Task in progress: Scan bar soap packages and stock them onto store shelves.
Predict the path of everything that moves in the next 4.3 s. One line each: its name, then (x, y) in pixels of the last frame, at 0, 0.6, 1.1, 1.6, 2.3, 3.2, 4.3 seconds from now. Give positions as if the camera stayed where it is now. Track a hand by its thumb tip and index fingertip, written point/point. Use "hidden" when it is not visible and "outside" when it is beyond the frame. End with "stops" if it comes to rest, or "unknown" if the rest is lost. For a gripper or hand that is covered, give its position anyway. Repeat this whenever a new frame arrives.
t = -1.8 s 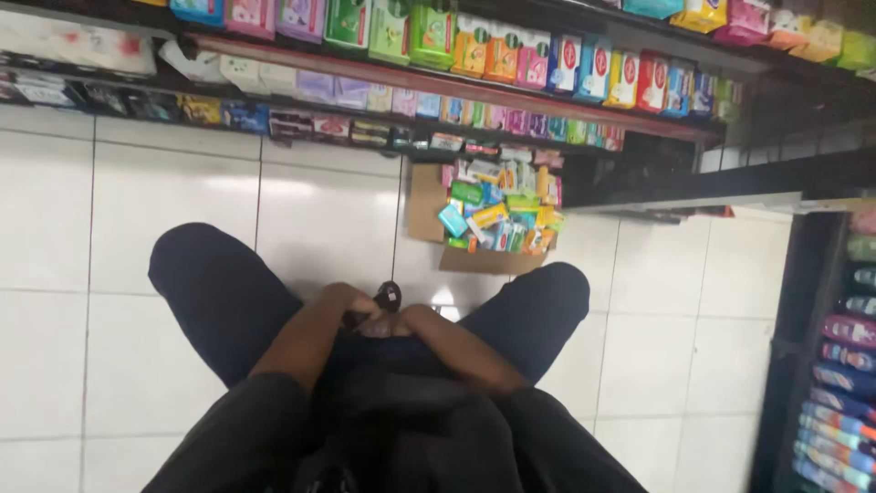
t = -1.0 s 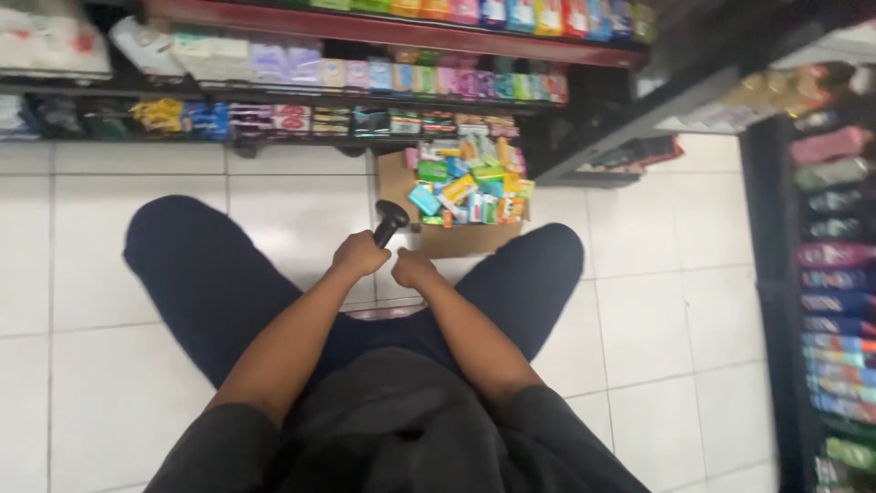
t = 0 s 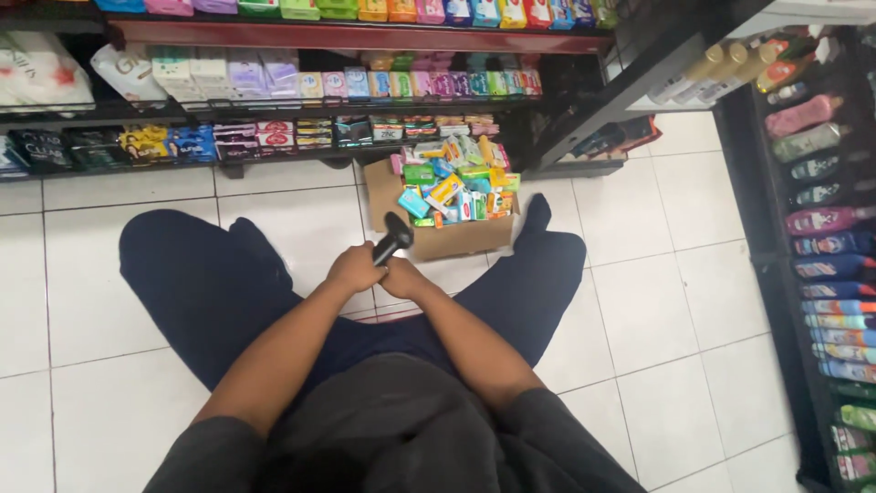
black handheld barcode scanner: (393, 237) (398, 235) (399, 222) (419, 205) (484, 144) (461, 160) (311, 187)
open cardboard box of soaps: (443, 194) (443, 194) (443, 194) (443, 194) (443, 194) (379, 197) (376, 217)
left hand: (382, 272)/(372, 256) (385, 265)/(377, 253) (397, 251)/(385, 243) (421, 251)/(408, 209) (380, 269)/(370, 249) (386, 261)/(382, 243) (317, 215)/(310, 199)
right hand: (376, 275)/(375, 266) (381, 269)/(383, 263) (388, 254)/(385, 240) (431, 217)/(411, 207) (479, 148)/(470, 133) (456, 182)/(457, 181) (628, 68)/(658, 31)

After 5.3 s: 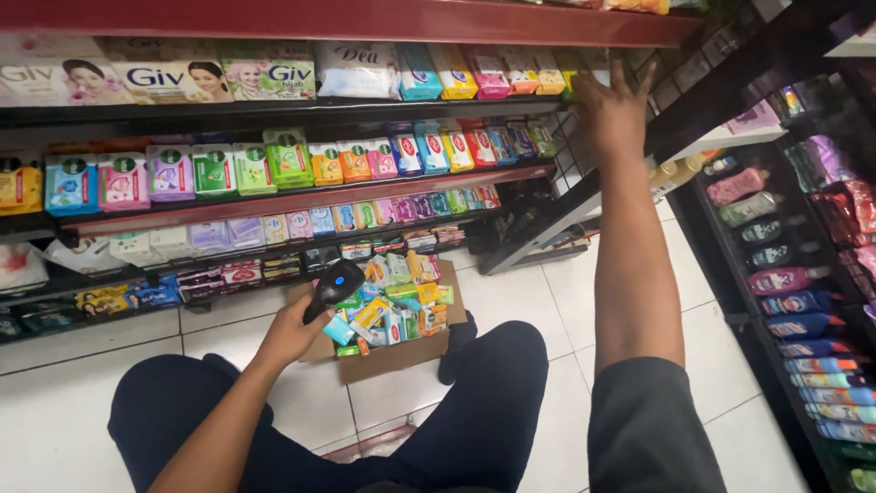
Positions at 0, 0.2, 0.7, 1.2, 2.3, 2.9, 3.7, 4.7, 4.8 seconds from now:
black handheld barcode scanner: (333, 288) (332, 287) (323, 293) (292, 293) (302, 273) (301, 260) stops
lime green soap bar: (575, 77) (575, 75) (505, 197) (325, 311) (597, 82) (583, 59) (575, 52) stops
left hand: (333, 313)/(327, 292) (332, 313)/(327, 293) (340, 324)/(330, 317) (313, 319)/(320, 295) (320, 286)/(326, 270) (315, 273)/(325, 265) stops
right hand: (577, 105)/(576, 74) (578, 99)/(577, 83) (508, 228)/(510, 212) (337, 346)/(334, 336) (607, 106)/(598, 101) (583, 66)/(583, 95) (596, 82)/(608, 36) (562, 66)/(570, 46) (560, 68)/(568, 48)

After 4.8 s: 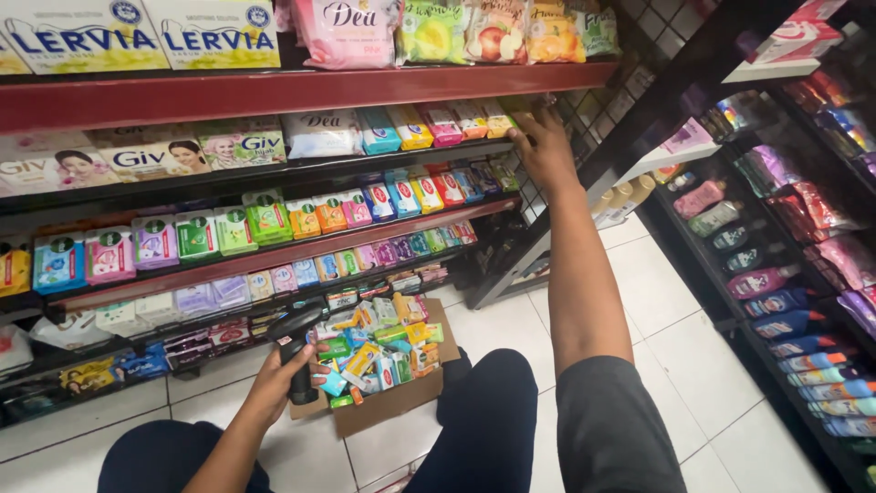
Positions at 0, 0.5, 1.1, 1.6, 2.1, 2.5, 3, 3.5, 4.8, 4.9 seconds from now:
black handheld barcode scanner: (297, 336) (296, 336) (296, 334) (296, 334) (294, 333) (299, 340) (323, 348) (371, 332) (379, 330) (379, 334)
yellow and white soap bar: (361, 360) (361, 360) (361, 360) (361, 360) (361, 360) (361, 360) (361, 360) (361, 360) (305, 329) (313, 334)
left hand: (308, 347)/(318, 337) (308, 346)/(316, 338) (308, 344)/(318, 336) (309, 342)/(319, 336) (308, 342)/(318, 334) (313, 347)/(324, 341) (327, 362)/(334, 354) (349, 396)/(357, 366) (309, 327)/(298, 325) (309, 324)/(314, 323)
right hand: (510, 132)/(514, 115) (538, 155)/(547, 102) (545, 161)/(548, 106) (498, 166)/(476, 116) (497, 165)/(474, 118) (455, 178)/(426, 127) (352, 375)/(350, 343) (382, 354)/(385, 328) (385, 348)/(380, 326) (383, 350)/(377, 327)

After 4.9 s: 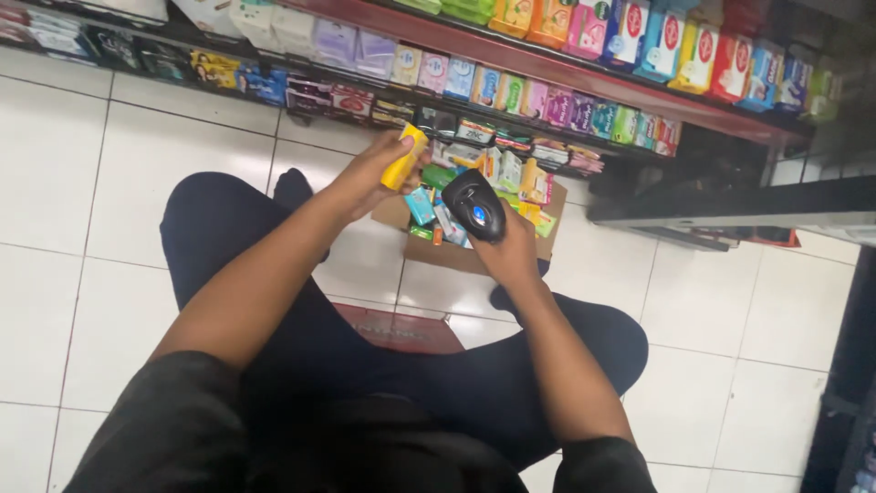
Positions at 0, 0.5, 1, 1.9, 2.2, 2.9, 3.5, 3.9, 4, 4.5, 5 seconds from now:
black handheld barcode scanner: (475, 207) (462, 203) (462, 203) (508, 176) (475, 215) (438, 206) (439, 148) stops
yellow and white soap bar: (404, 157) (416, 164) (416, 164) (434, 175) (446, 192) (477, 190) (676, 157) outside outside outside outside
left hand: (407, 139)/(413, 138) (412, 143)/(431, 154) (413, 144)/(432, 154) (439, 199)/(438, 150) (437, 212)/(460, 181) (456, 203)/(460, 208) (460, 186)/(460, 162) (462, 188)/(461, 162) (461, 190)/(461, 158) (462, 189)/(460, 161) (461, 189)/(460, 165)
right hand: (468, 227)/(478, 198) (458, 222)/(468, 197) (460, 222)/(469, 195) (492, 201)/(500, 185) (459, 227)/(498, 178) (477, 210)/(492, 186) (669, 191)/(707, 161) outside outside outside outside

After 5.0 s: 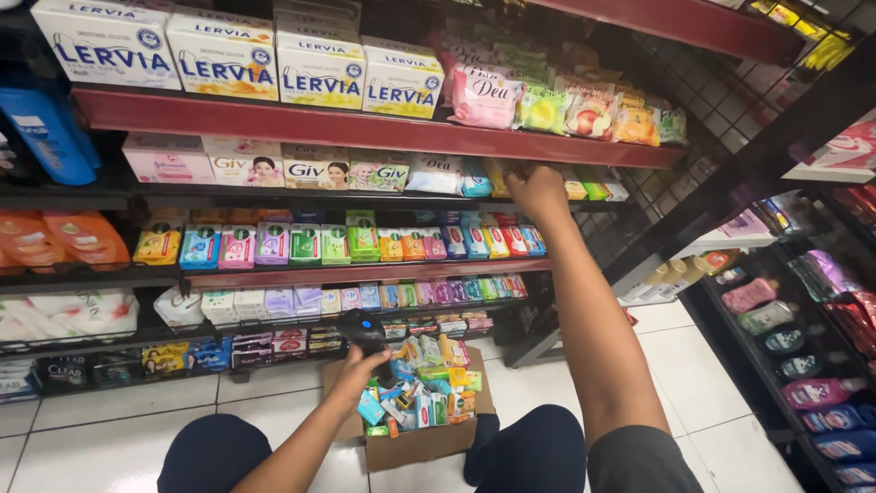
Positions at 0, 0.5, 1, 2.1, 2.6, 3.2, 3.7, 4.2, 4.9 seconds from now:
black handheld barcode scanner: (364, 333) (363, 335) (365, 337) (388, 322) (408, 323) (491, 296) (504, 289) (494, 291) (460, 322)
yellow and white soap bar: (504, 171) (500, 171) (499, 172) (543, 175) stops
yellow and white soap bar: (458, 377) (458, 377) (458, 377) (458, 377) (458, 377) (458, 377) (446, 366) (431, 354) (402, 331)
left hand: (386, 354)/(378, 340) (385, 354)/(377, 338) (386, 355)/(379, 340) (408, 330)/(401, 329) (424, 332)/(419, 336) (466, 358)/(453, 342) (461, 359)/(459, 351) (439, 328)/(442, 340) (419, 308)/(417, 303)
right hand: (506, 174)/(517, 170) (504, 172)/(514, 166) (503, 174)/(513, 168) (492, 319)/(485, 323) (459, 333)/(458, 327) (497, 321)/(498, 310) (504, 313)/(504, 304) (492, 308)/(491, 303) (471, 335)/(468, 317)

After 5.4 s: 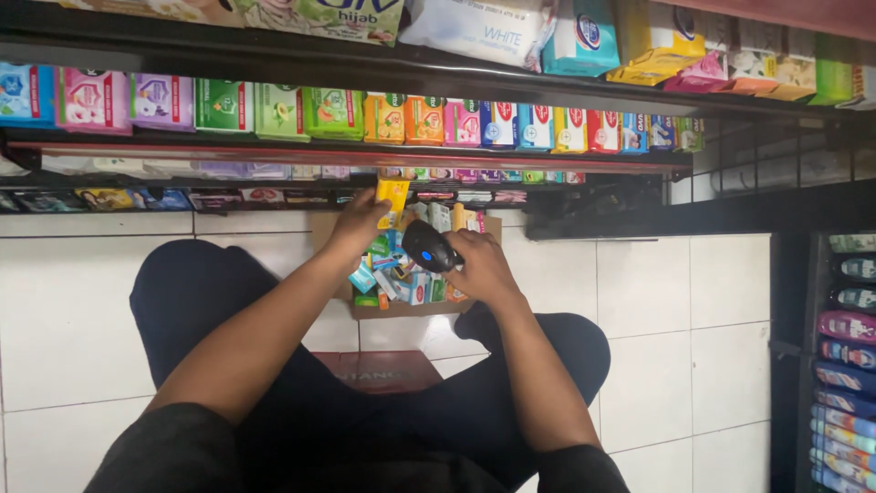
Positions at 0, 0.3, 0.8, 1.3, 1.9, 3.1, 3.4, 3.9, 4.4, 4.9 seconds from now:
black handheld barcode scanner: (431, 248) (433, 248) (440, 238) (431, 254) (417, 255) (444, 223) (450, 223) (452, 224) (453, 224) (449, 236)
yellow and white soap bar: (391, 201) (394, 204) (390, 201) (410, 224) (423, 231) (731, 23) (755, 18) (745, 12) (743, 10) (703, 29)
left hand: (389, 203)/(391, 194) (388, 199)/(389, 193) (374, 187)/(384, 188) (417, 226)/(406, 204) (416, 278)/(420, 236) (421, 231)/(431, 201) (424, 230)/(435, 202) (429, 228)/(439, 206) (427, 230)/(437, 204) (428, 248)/(432, 208)
right hand: (442, 269)/(442, 242) (444, 269)/(444, 243) (447, 260)/(454, 223) (427, 264)/(450, 225) (434, 251)/(437, 237) (791, 15)/(771, 12) outside/(726, 45) outside/(729, 34) outside/(732, 30) (643, 145)/(640, 136)

